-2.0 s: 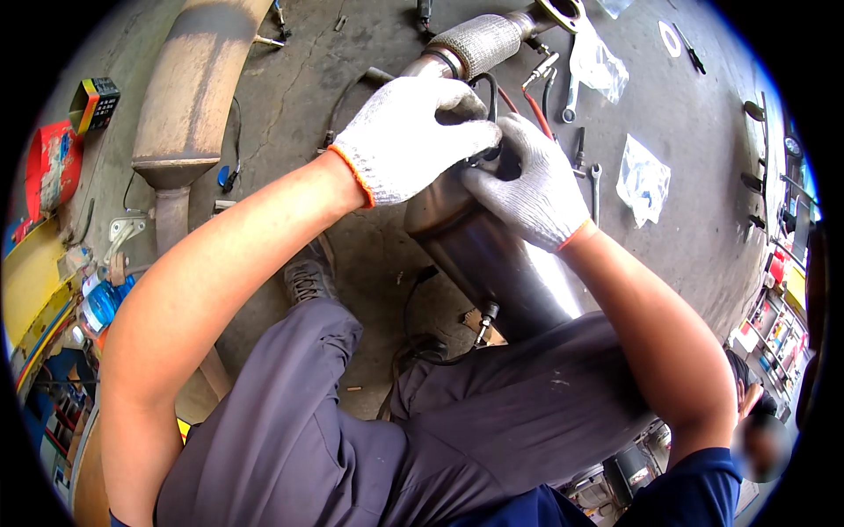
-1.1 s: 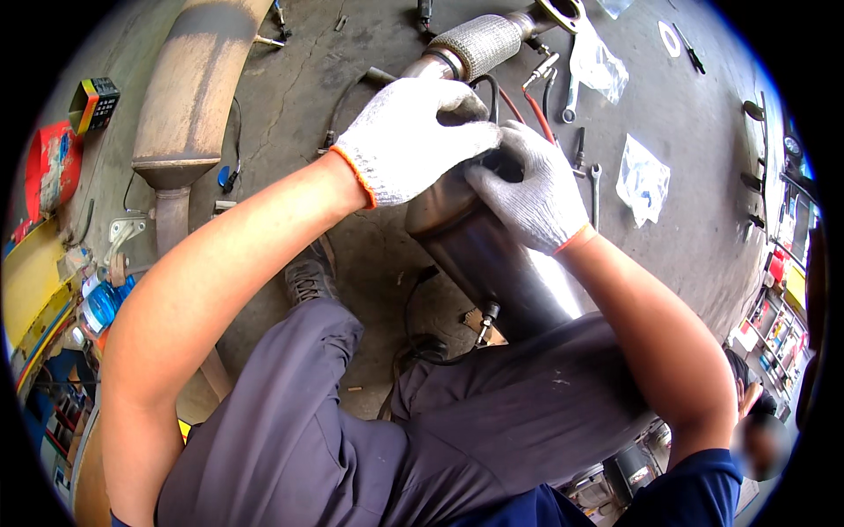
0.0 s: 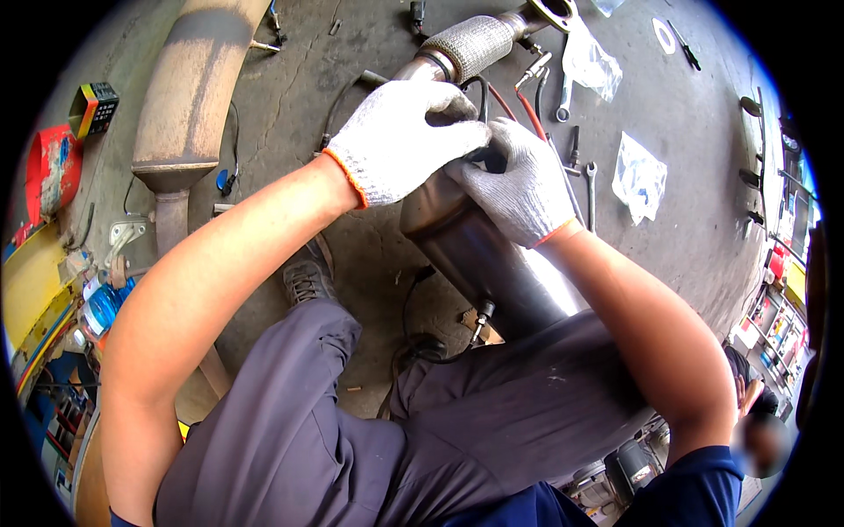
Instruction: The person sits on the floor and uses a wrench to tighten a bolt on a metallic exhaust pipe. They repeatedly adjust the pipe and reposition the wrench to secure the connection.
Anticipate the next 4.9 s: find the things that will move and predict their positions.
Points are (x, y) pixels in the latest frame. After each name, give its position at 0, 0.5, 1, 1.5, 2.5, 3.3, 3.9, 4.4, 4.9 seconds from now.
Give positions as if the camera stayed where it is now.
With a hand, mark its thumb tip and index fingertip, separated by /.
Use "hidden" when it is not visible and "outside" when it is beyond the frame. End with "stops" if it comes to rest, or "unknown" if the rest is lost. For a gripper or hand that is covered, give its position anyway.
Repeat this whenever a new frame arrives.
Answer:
silver combination wrench: hidden hidden hidden hidden (496, 155) (484, 152) (478, 169) (486, 198) (517, 148)
threaded sensor with black cable: (484, 107) (483, 107) (488, 122) (484, 127) (465, 126) (474, 129) (479, 132) (478, 127) (472, 125)
left hand: (476, 133)/(467, 124) (477, 132)/(468, 125) (463, 132)/(463, 126) (431, 130)/(436, 127) (437, 168)/(449, 145) (450, 171)/(459, 137) (444, 164)/(457, 147) (447, 163)/(459, 142) (452, 161)/(461, 145)
right hand: (454, 167)/(465, 145) (450, 162)/(461, 142) (459, 169)/(473, 153) (483, 175)/(488, 147) (514, 155)/(508, 146) (472, 141)/(468, 132) (482, 166)/(488, 155) (497, 200)/(499, 191) (527, 156)/(534, 145)

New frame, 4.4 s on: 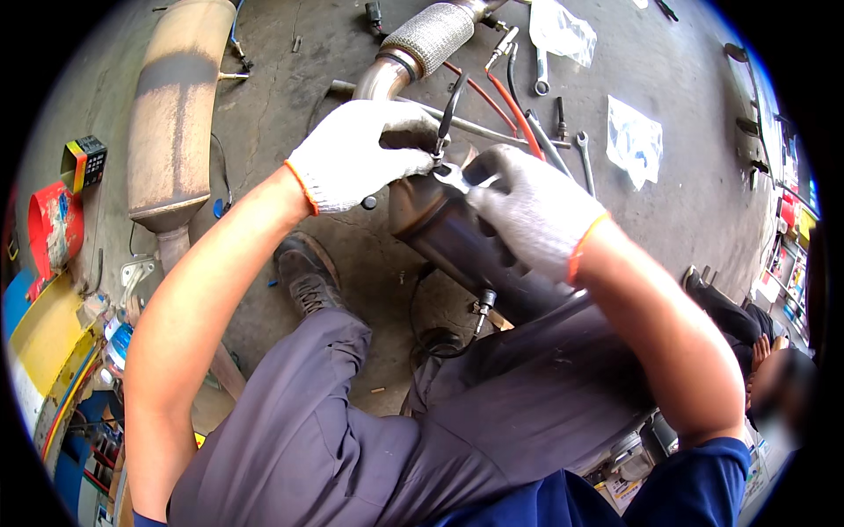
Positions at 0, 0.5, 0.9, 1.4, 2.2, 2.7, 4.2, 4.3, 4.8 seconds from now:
silver combination wrench: (468, 188) (492, 132) (498, 209) (496, 330) (488, 333) (484, 334) (476, 325) (487, 330) (460, 243)
threaded sensor with black cable: (447, 119) (441, 117) (435, 124) (424, 118) (427, 119) (428, 120) (422, 117) (443, 114) (438, 121)
left hand: (422, 160)/(432, 137) (426, 158)/(435, 140) (422, 164)/(435, 149) (412, 169)/(420, 152) (418, 166)/(433, 151) (417, 169)/(424, 152) (438, 163)/(395, 153) (444, 161)/(401, 153) (435, 165)/(413, 147)
right hand: (478, 189)/(482, 179) (503, 139)/(511, 126) (516, 249)/(536, 227) (455, 360)/(459, 348) (451, 375)/(453, 356) (452, 376)/(450, 359) (453, 365)/(449, 355) (457, 366)/(453, 355) (484, 248)/(486, 242)

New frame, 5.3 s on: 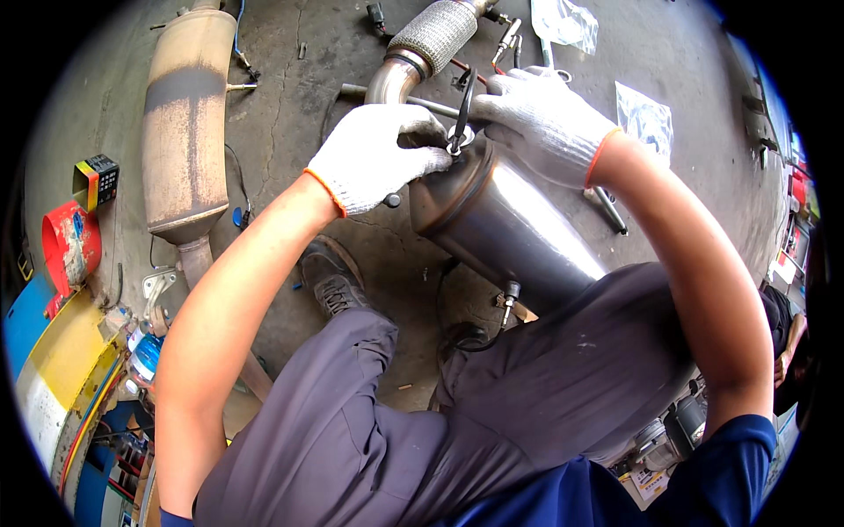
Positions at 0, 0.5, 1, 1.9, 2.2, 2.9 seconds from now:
silver combination wrench: (472, 132) (471, 133) (468, 144) (470, 153) (467, 160) hidden
right hand: (493, 125)/(474, 112) (482, 131)/(464, 118) (482, 140)/(458, 129) (479, 160)/(469, 148) (479, 174)/(478, 157) (562, 222)/(535, 177)

